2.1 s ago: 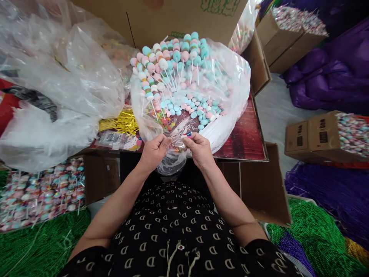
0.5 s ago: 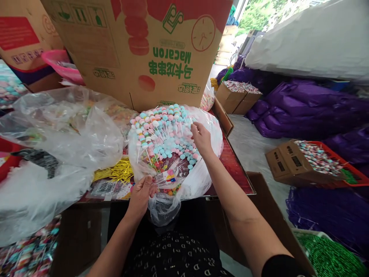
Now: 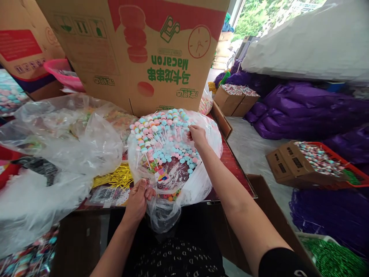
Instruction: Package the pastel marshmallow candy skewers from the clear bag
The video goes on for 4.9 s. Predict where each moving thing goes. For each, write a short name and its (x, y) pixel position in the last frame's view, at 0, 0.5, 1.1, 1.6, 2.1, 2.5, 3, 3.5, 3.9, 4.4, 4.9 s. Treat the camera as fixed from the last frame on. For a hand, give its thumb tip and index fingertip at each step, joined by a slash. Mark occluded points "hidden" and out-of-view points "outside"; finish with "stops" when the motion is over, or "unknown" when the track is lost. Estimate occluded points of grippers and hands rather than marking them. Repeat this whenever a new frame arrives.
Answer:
clear printed candy wrapper: (157, 179) (151, 179) (158, 189) (162, 194) (163, 196) (163, 196) (166, 201) (167, 200) (170, 200) (175, 199) (169, 177)
blue and pink marshmallow skewer: (186, 119) (188, 153) (187, 187) (191, 191) (191, 196) (191, 197) (192, 204) (192, 203) (187, 201) (182, 199) (174, 180)
left hand: (147, 178)/(149, 186) (140, 179)/(140, 191) (148, 185)/(148, 192) (152, 190)/(152, 196) (155, 192)/(154, 197) (153, 192)/(154, 197) (156, 196)/(156, 200) (157, 195)/(157, 199) (162, 197)/(160, 200) (169, 197)/(168, 195) (149, 183)/(165, 170)
right hand: (188, 126)/(186, 129) (206, 176)/(201, 175) (216, 198)/(209, 197) (221, 198)/(216, 196) (219, 201)/(216, 202) (219, 200)/(215, 202) (219, 201)/(219, 209) (219, 202)/(218, 208) (214, 204)/(211, 206) (207, 202)/(205, 205) (200, 199)/(196, 200)

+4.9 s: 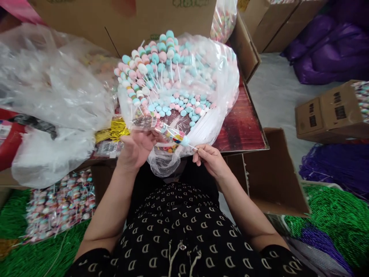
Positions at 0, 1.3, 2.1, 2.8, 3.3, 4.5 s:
clear printed candy wrapper: (160, 127) (158, 127) (155, 132) (150, 132) (168, 133) (85, 140)
blue and pink marshmallow skewer: (170, 132) (158, 127) (155, 132) (151, 133) (168, 133) (86, 141)
left hand: (128, 130)/(154, 120) (174, 144)/(171, 153) (161, 136)/(168, 137) (163, 144)/(167, 149) (169, 150)/(168, 153) (94, 145)/(106, 154)
right hand: (198, 149)/(195, 152) (180, 150)/(174, 151) (172, 153)/(164, 148) (170, 153)/(167, 154) (158, 145)/(161, 139) (124, 133)/(128, 133)

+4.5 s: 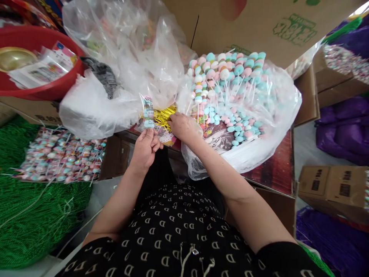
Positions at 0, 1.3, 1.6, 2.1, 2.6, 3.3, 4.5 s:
clear printed candy wrapper: (148, 112) (156, 117) (162, 117) (179, 120) (195, 124) (200, 126) (212, 130)
blue and pink marshmallow skewer: (148, 114) (156, 118) (162, 119) (179, 122) (195, 124) (200, 127) (212, 131)
gold twist tie: hidden (176, 117) (182, 116) (183, 137) (185, 138) (195, 141) (203, 147)
left hand: (154, 121)/(156, 134) (162, 126)/(162, 136) (169, 129)/(166, 137) unknown
right hand: (171, 120)/(171, 121) (179, 114)/(181, 116) (180, 119)/(181, 122) (185, 139)/(183, 142) (190, 142)/(189, 144) (196, 144)/(195, 148) (205, 146)/(203, 151)

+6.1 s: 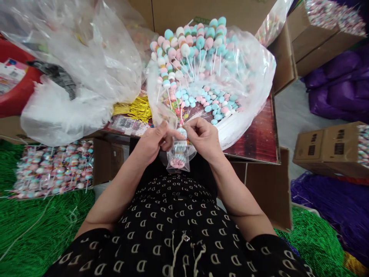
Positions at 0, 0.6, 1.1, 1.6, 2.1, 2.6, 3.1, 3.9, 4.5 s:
clear printed candy wrapper: (180, 149) (195, 147) (236, 163) (264, 179) hidden hidden hidden hidden hidden
blue and pink marshmallow skewer: (180, 148) (195, 147) (235, 162) (264, 179) hidden hidden hidden hidden hidden
clear printed candy wrapper: hidden hidden hidden (136, 128) (141, 123) (171, 124) (179, 131) (181, 130) (170, 122)
left hand: (166, 118)/(177, 141) (185, 147)/(193, 142) (190, 153)/(197, 144) (137, 129)/(133, 125) (132, 121)/(132, 124) (157, 123)/(156, 125) (182, 136)/(179, 132) (174, 130)/(170, 139) (164, 127)/(165, 128)
right hand: (183, 128)/(184, 131) (184, 138)/(186, 141) (226, 153)/(226, 156) (267, 183)/(269, 188) (272, 169)/(281, 167) (188, 137)/(190, 122) (183, 123)/(188, 135) (184, 123)/(189, 136) (174, 110)/(182, 127)

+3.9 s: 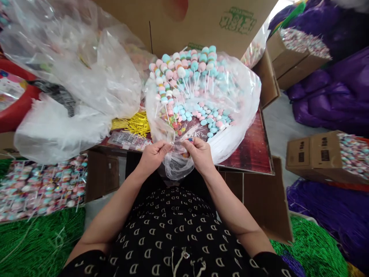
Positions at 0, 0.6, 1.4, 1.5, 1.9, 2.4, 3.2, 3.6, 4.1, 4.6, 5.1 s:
clear printed candy wrapper: (179, 145) (169, 137) (165, 130) (163, 126) (158, 128) (162, 129) (151, 131) (147, 137) (151, 138) (165, 143) (185, 145)
white and pink marshmallow skewer: hidden hidden hidden hidden hidden hidden hidden (182, 71) (188, 108) (194, 138) (193, 119)
left hand: (172, 145)/(168, 153) (163, 142)/(163, 142) (157, 134)/(159, 139) (155, 132)/(157, 136) (146, 127)/(146, 133) (153, 133)/(154, 138) (144, 130)/(145, 136) (142, 129)/(143, 135) (142, 134)/(144, 137) (155, 142)/(155, 145) (169, 145)/(167, 149)
right hand: (183, 139)/(187, 150) (173, 126)/(180, 141) (170, 114)/(184, 132) (165, 109)/(182, 128) (167, 107)/(167, 114) (163, 118)/(173, 131) (185, 79)/(184, 86) (185, 82)/(182, 90) (204, 124)/(200, 125) (216, 146)/(212, 147) (206, 142)/(199, 143)

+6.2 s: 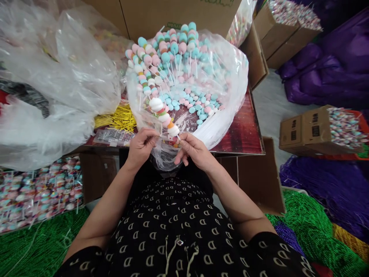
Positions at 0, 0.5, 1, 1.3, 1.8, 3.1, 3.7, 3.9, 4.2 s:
clear printed candy wrapper: (168, 139) (161, 134) (166, 138) (168, 140) (169, 140) (174, 138) (155, 110) (155, 110) (159, 112)
white and pink marshmallow skewer: (165, 118) (191, 133) (192, 140) (193, 141) (190, 143) (189, 143) (173, 132) stops
left hand: (159, 138)/(159, 138) (152, 136)/(150, 134) (159, 139)/(156, 137) (161, 141)/(158, 141) (162, 142)/(159, 140) (165, 129)/(165, 131) (157, 105)/(162, 98) (162, 105)/(165, 110) (172, 115)/(171, 117)
right hand: (179, 140)/(178, 144) (207, 146)/(203, 148) (211, 147)/(207, 148) (213, 145)/(209, 145) (211, 147)/(207, 148) (207, 148)/(204, 154) (188, 145)/(184, 147) (186, 146)/(182, 148) (186, 145)/(181, 147)

